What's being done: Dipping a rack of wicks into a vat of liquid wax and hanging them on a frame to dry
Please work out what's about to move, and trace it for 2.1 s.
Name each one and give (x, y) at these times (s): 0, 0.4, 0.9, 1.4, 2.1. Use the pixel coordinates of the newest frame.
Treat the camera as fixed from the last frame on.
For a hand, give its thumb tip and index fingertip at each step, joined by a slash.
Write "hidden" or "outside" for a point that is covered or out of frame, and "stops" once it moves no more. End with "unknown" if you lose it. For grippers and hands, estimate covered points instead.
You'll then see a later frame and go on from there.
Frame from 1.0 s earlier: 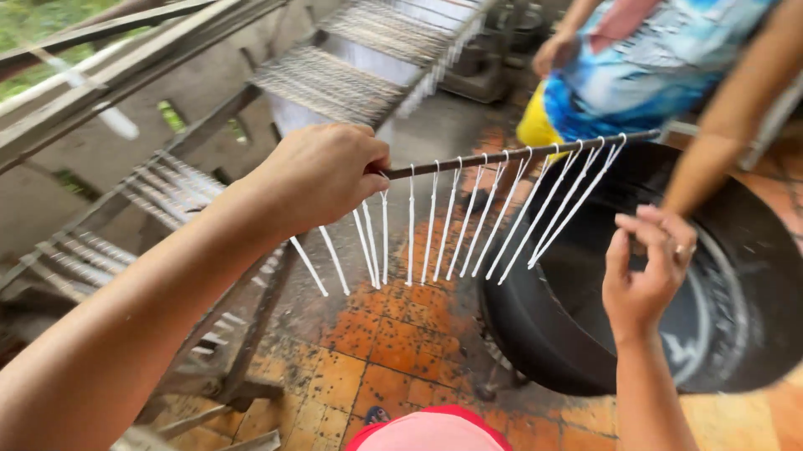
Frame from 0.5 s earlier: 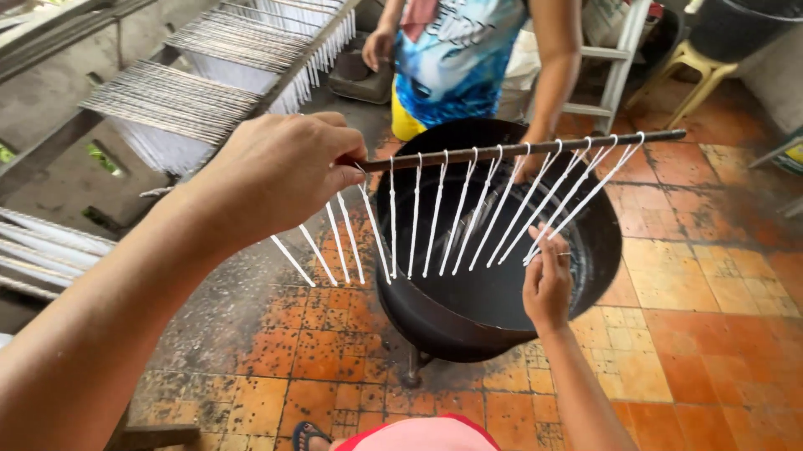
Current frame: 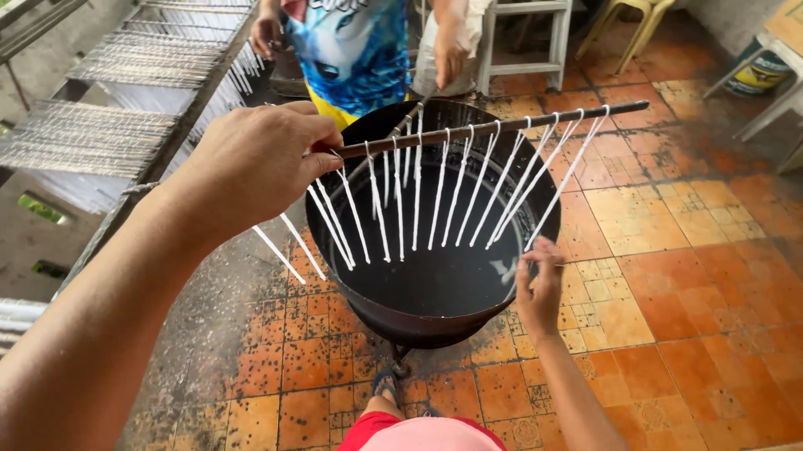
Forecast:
wooden rod with hanging white wicks: (401, 143) (411, 130) (424, 154) (427, 164) (432, 239)
left hand: (335, 158)/(331, 158) (365, 135)/(360, 137) (397, 159)/(395, 156) (402, 169)/(400, 164) (407, 243)/(408, 241)
right hand: (523, 261)/(523, 257) (558, 135)/(559, 113) (526, 207)/(530, 199) (469, 269)/(467, 261) (470, 267)/(469, 265)

